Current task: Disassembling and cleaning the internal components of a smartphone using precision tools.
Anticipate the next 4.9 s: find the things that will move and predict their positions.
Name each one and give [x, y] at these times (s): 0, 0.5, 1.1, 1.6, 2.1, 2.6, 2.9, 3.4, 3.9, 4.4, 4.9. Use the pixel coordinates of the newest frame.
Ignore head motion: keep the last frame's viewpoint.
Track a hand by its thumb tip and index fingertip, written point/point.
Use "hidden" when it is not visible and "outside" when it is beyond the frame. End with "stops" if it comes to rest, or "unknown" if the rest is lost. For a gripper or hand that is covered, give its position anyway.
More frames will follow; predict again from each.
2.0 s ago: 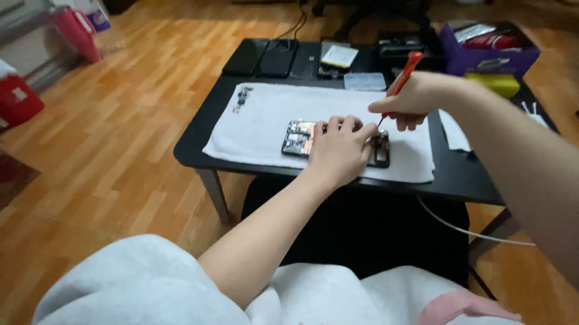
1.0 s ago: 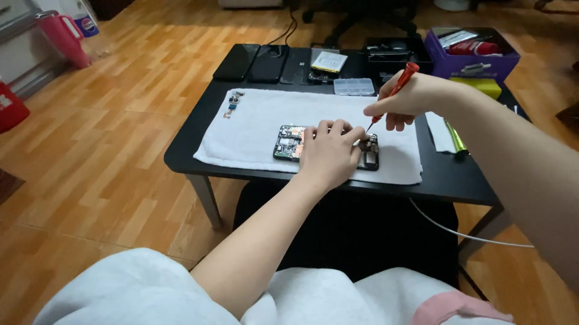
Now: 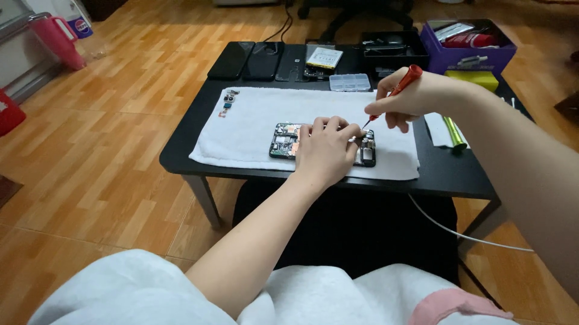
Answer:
red precision screwdriver: [394, 92] [398, 91] [389, 104] [366, 127] [356, 117] [367, 78] [392, 79] [389, 85] [384, 86] [387, 89] [393, 94]
right hand: [368, 115]/[379, 116] [382, 123]/[374, 122] [366, 115]/[369, 120] [379, 127]/[364, 123] [366, 127]/[357, 123] [366, 85]/[366, 102] [376, 78]/[375, 99] [368, 90]/[371, 105] [367, 101]/[367, 110] [357, 86]/[361, 110] [374, 122]/[369, 120]

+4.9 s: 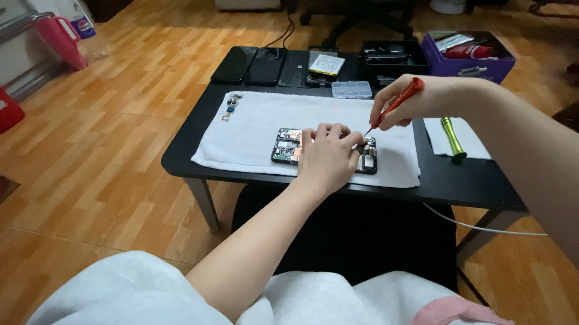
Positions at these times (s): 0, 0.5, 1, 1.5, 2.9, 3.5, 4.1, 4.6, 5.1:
red precision screwdriver: [396, 102] [395, 101] [391, 101] [390, 113] [372, 111] [378, 63] [363, 70] [365, 65] [367, 70]
left hand: [353, 149]/[359, 150] [354, 149]/[359, 150] [352, 149]/[358, 149] [352, 151]/[359, 148] [353, 147]/[360, 147] [341, 91]/[345, 78] [339, 91]/[340, 92] [340, 79]/[343, 82] [341, 86]/[344, 87]
right hand: [377, 129]/[372, 126] [371, 115]/[379, 119] [387, 127]/[375, 125] [366, 121]/[371, 123] [373, 126]/[369, 117] [363, 86]/[367, 76] [354, 86]/[358, 77] [352, 87]/[357, 81] [354, 86]/[360, 84]

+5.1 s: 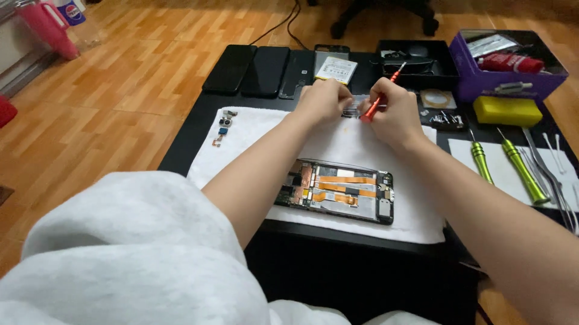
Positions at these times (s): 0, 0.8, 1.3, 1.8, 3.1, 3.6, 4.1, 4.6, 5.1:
red precision screwdriver: [381, 97] [410, 175] [412, 183] stops
small black speaker module: [385, 209] [385, 209] [383, 200] [399, 186] [304, 138] [203, 180] [203, 185] [203, 184] hidden
left hand: [349, 101]/[352, 101] [350, 127]/[359, 115] [367, 171]/[370, 165] [368, 171]/[371, 157] [306, 148]/[305, 135] [206, 170]/[206, 161] [204, 178]/[205, 170] [206, 179]/[205, 169] [306, 229]/[291, 153]
right hand: [364, 104]/[371, 102] [422, 169]/[395, 159] [371, 206]/[381, 169] [410, 154]/[408, 148] [385, 147]/[392, 118] [391, 153]/[389, 141] [390, 157]/[387, 147] [419, 160]/[393, 152] [420, 164]/[395, 158]

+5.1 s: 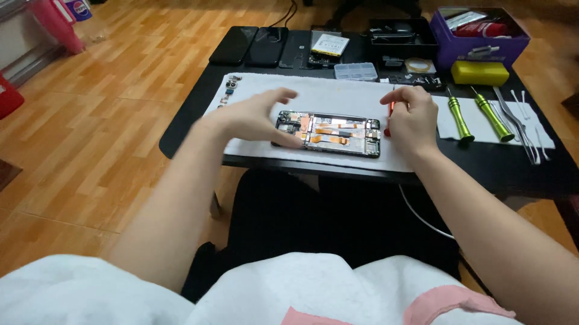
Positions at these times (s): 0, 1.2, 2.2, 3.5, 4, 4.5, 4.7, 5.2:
opened smartphone chassis: [326, 134] [333, 126] [334, 134] [332, 118] stops
left hand: [306, 150]/[292, 98] [328, 155]/[305, 112] [320, 166]/[301, 122] [310, 96]/[307, 99] [313, 102]/[309, 104] stops
right hand: [403, 108]/[381, 104] [392, 111]/[385, 106] [371, 112]/[375, 111] [396, 109]/[389, 101] [393, 112]/[386, 107] stops

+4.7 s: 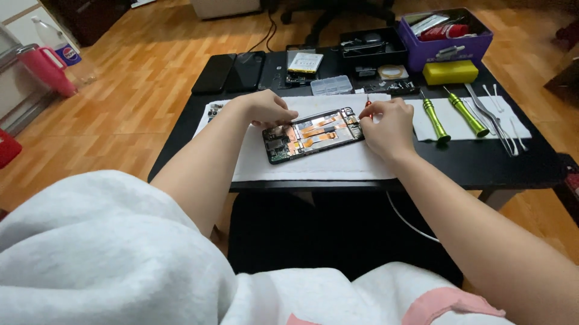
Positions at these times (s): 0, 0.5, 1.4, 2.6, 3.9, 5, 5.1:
red precision screwdriver: [369, 110] [369, 110] [390, 79] [294, 105] [310, 86] [300, 85] [299, 84]
left hand: [293, 119]/[287, 123] [292, 117]/[286, 123] [279, 124]/[273, 116] [281, 125]/[272, 120] [284, 126]/[286, 123] stops
right hand: [369, 121]/[361, 118] [368, 119]/[361, 118] [382, 104]/[371, 96] [306, 107]/[301, 104] [295, 96]/[299, 111] [289, 99]/[296, 120] [289, 98]/[297, 118]

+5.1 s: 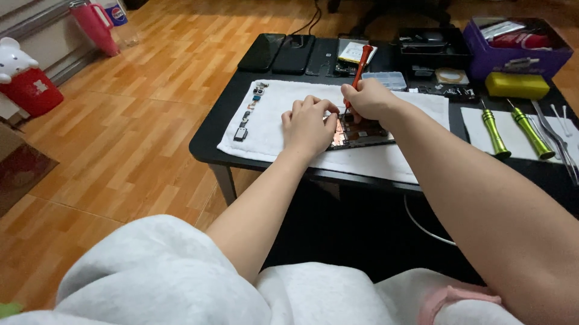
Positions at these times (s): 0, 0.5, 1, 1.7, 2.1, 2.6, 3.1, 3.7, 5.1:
red precision screwdriver: [358, 75] [355, 78] [357, 77] [363, 75] [365, 76] [368, 75] stops
right hand: [344, 88]/[347, 110] [340, 85]/[347, 106] [346, 82]/[349, 100] [352, 79]/[351, 101] [353, 78]/[353, 99] stops

